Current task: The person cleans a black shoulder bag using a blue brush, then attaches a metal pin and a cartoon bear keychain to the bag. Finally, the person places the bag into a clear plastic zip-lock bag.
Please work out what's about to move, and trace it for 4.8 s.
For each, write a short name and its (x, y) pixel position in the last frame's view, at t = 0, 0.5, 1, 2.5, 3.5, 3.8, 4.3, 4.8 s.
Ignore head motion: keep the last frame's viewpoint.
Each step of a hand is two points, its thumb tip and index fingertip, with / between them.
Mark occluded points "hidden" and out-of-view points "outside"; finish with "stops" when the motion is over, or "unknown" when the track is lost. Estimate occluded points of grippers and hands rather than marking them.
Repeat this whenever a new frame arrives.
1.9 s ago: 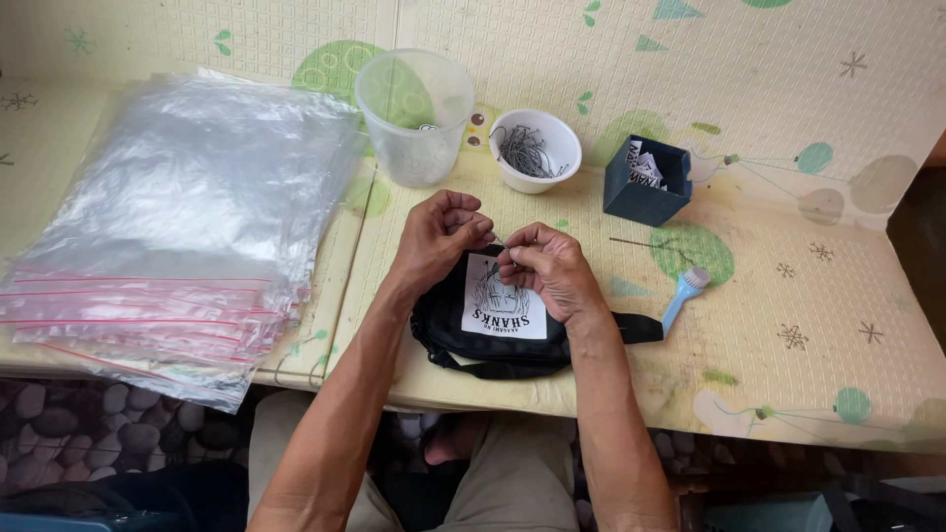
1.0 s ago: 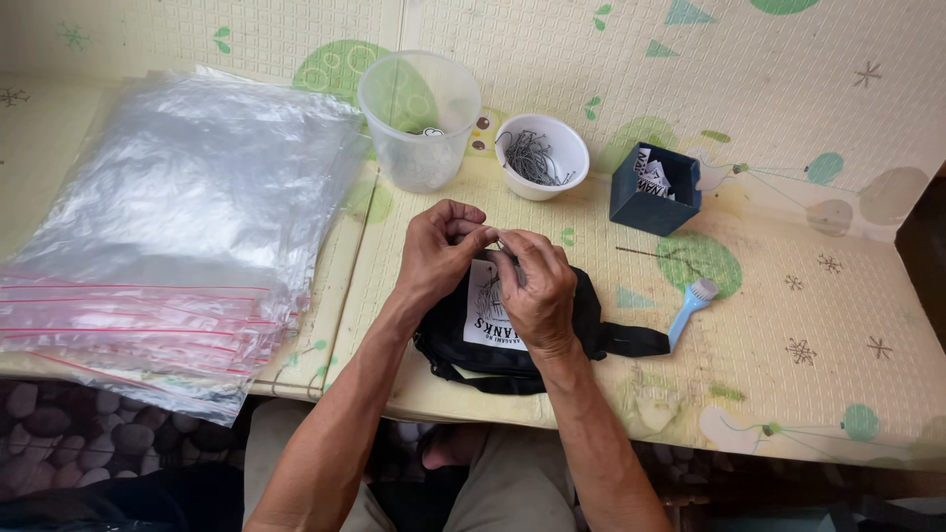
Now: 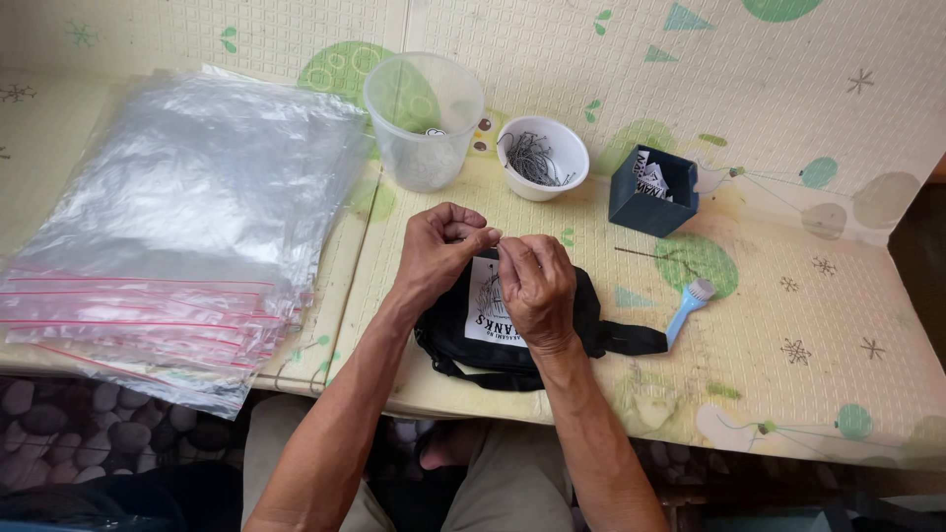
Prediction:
small thin metal pin: (498, 241) (503, 244) (549, 242) (574, 383) (584, 368) (587, 368) (595, 360) (578, 360)
left hand: (498, 231)/(484, 223) (504, 239)/(491, 219) (509, 272)/(505, 239) (561, 358)/(565, 338) (558, 360)/(568, 361) (560, 362)/(573, 365) (570, 353)/(564, 350) (568, 350)/(563, 350)
right hand: (502, 244)/(501, 246) (510, 242)/(505, 246) (558, 241)/(551, 248) (577, 398)/(571, 401) (595, 374)/(589, 378) (595, 374)/(587, 380) (606, 363)/(600, 367) (583, 362)/(584, 368)

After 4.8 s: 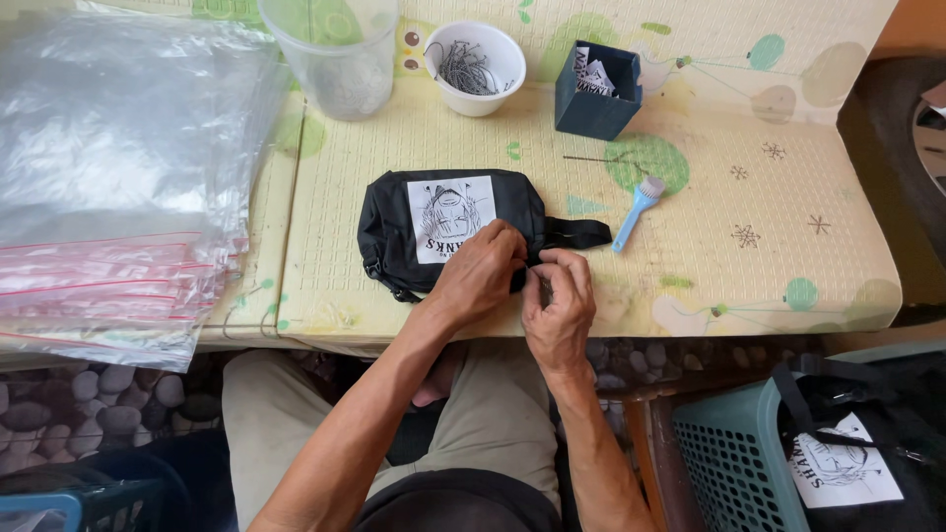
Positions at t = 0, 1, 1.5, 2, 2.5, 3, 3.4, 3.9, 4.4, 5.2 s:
black shoulder bag with white patch: (451, 233) (452, 233) (452, 234) (451, 235) (451, 233) (435, 216) stops
small thin metal pin: (528, 267) (528, 268) (529, 267) (525, 257) (518, 246) (521, 251) (518, 248) (499, 233) stops
left hand: (522, 262)/(517, 262) (522, 266)/(515, 262) (520, 263)/(513, 261) (517, 255)/(515, 243) (510, 246)/(506, 236) (517, 251)/(506, 232) (516, 244)/(512, 236) (497, 228)/(497, 219) (485, 210)/(490, 205) (490, 180)/(487, 163)
right hand: (534, 269)/(534, 274) (531, 267)/(533, 270) (535, 269)/(531, 271) (534, 259)/(530, 255) (525, 249)/(522, 249) (528, 250)/(523, 251) (524, 248)/(521, 250) (502, 236)/(504, 239) stops

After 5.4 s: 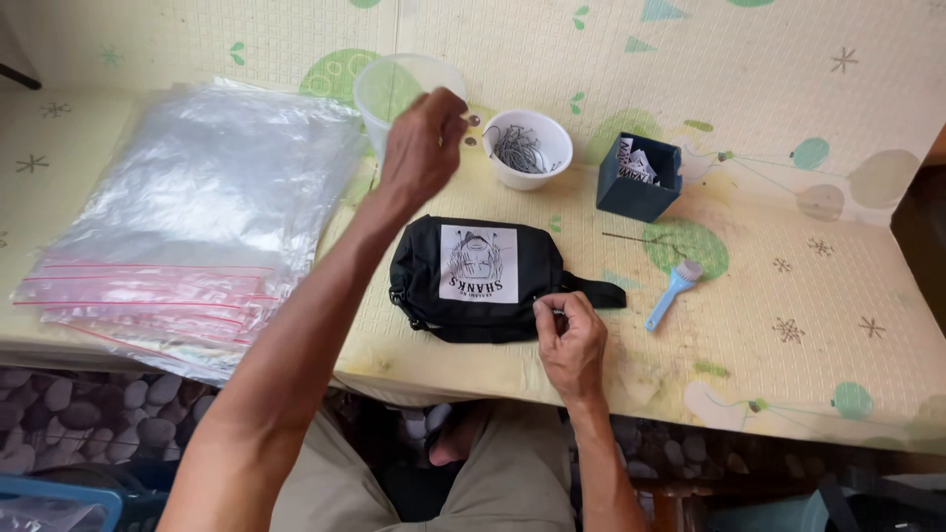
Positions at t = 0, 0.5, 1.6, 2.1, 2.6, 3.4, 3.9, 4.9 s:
small thin metal pin: (537, 300) (535, 294) (536, 292) (534, 296) (501, 292) (506, 278) stops
cartoon bear keychain tag: hidden hidden hidden (425, 66) (462, 219) (476, 266) (480, 271) (484, 271)
left hand: (457, 120)/(459, 116) (392, 119)/(401, 110) (395, 119)/(398, 114) (422, 70)/(406, 30) (458, 235)/(445, 223) (476, 282)/(477, 265) (477, 286)/(490, 263) (475, 282)/(496, 260)
right hand: (540, 303)/(540, 311) (539, 297)/(539, 304) (540, 295)/(540, 302) (539, 297)/(540, 304) (504, 295)/(505, 301) (510, 279)/(509, 287) stops

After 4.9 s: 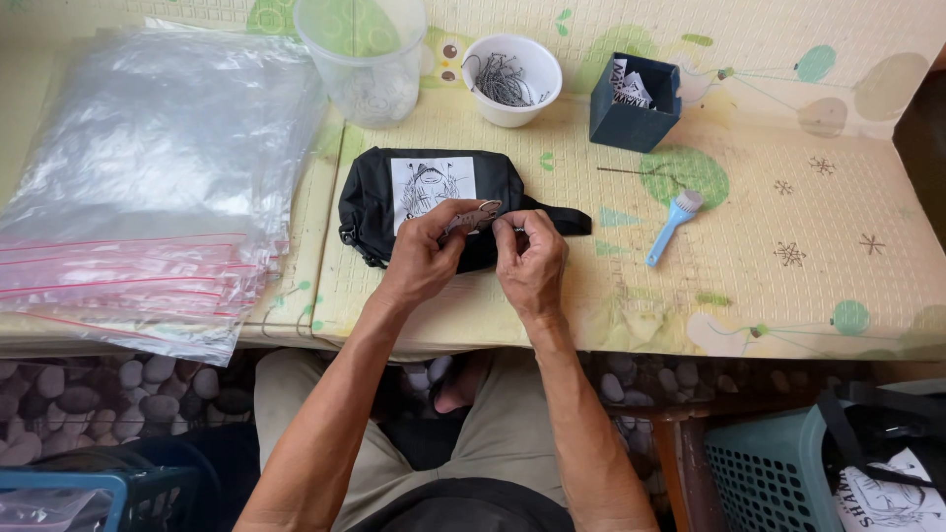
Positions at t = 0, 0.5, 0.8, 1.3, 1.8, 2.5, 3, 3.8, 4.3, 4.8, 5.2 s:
small thin metal pin: (498, 219) (499, 218) (499, 218) (503, 223) (498, 223) (500, 233) (493, 229) (491, 240) stops
cartoon bear keychain tag: (473, 217) (475, 221) (476, 222) (478, 237) (482, 235) (487, 248) stops
left hand: (465, 231)/(486, 205) (466, 233)/(488, 208) (467, 231)/(489, 211) (483, 256)/(494, 237) (481, 225)/(477, 193) (472, 233)/(489, 228) (477, 242)/(488, 225) (494, 249)/(497, 237) (496, 245)/(493, 242) (491, 243)/(487, 242) (491, 238)/(488, 237)
right hand: (500, 219)/(499, 228) (499, 222)/(500, 231) (500, 222)/(499, 229) (506, 226)/(501, 231) (504, 229)/(499, 230) (508, 240)/(497, 235) (496, 238)/(489, 236) (492, 238)/(496, 238) (494, 236)/(497, 241) (499, 236)/(496, 244) (503, 237)/(501, 246)

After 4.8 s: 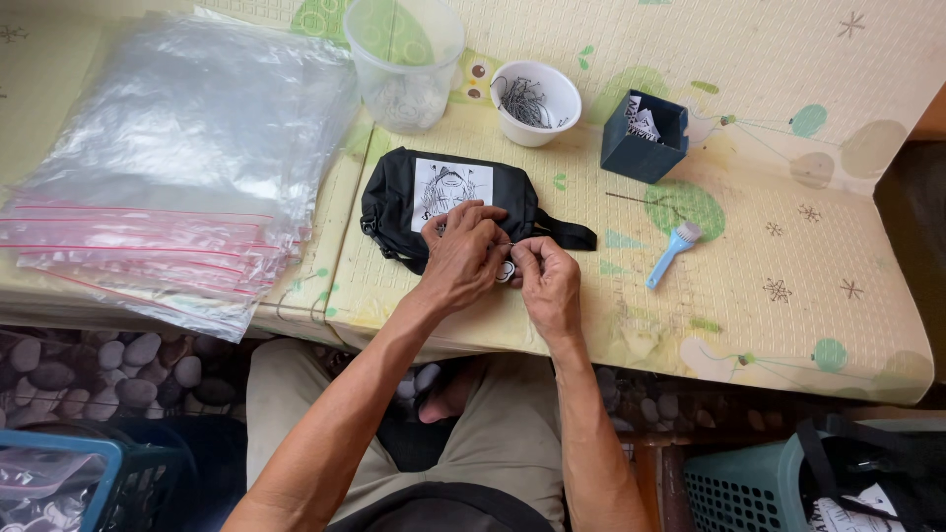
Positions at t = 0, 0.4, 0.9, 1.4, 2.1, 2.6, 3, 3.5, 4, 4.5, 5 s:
right hand: (516, 245)/(512, 253) (519, 246)/(515, 255) (511, 251)/(504, 248) (517, 262)/(514, 243) (517, 249)/(512, 245) (514, 245)/(512, 242) (515, 244)/(530, 241) stops

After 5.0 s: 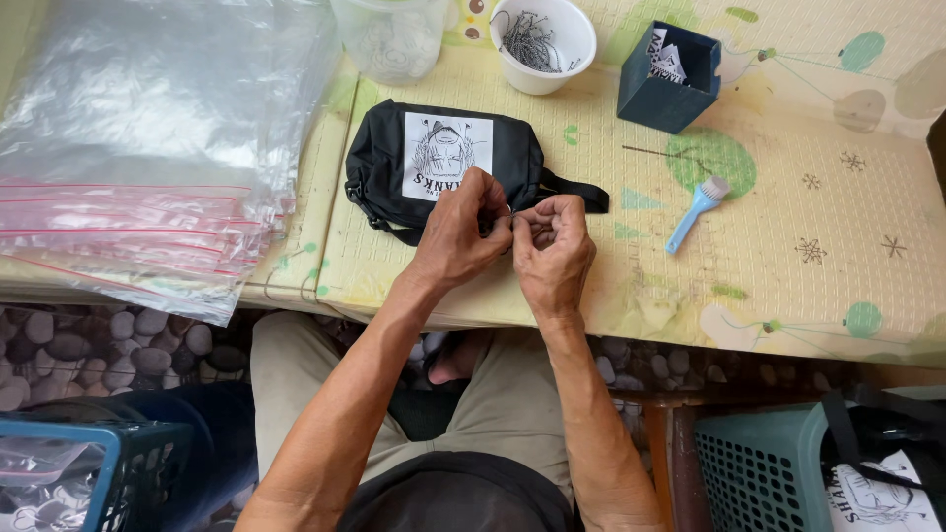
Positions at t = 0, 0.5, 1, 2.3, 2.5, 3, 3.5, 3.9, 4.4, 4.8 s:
small thin metal pin: (511, 216) (513, 218) (511, 218) (511, 224) (513, 222) (523, 223) (527, 223) stops
left hand: (506, 222)/(500, 206) (505, 220)/(496, 204) (504, 217)/(498, 203) (501, 212)/(499, 205) (503, 208)/(498, 201) (517, 250)/(511, 204) (513, 249)/(516, 194) (513, 249)/(524, 224) stops
right hand: (519, 217)/(536, 213) (521, 222)/(516, 221) (511, 226)/(514, 221) (520, 224)/(521, 228) (522, 224)/(523, 226) (537, 221)/(535, 225) (536, 220)/(538, 227) (541, 221)/(543, 228) (546, 219)/(546, 227) (549, 215)/(546, 224)

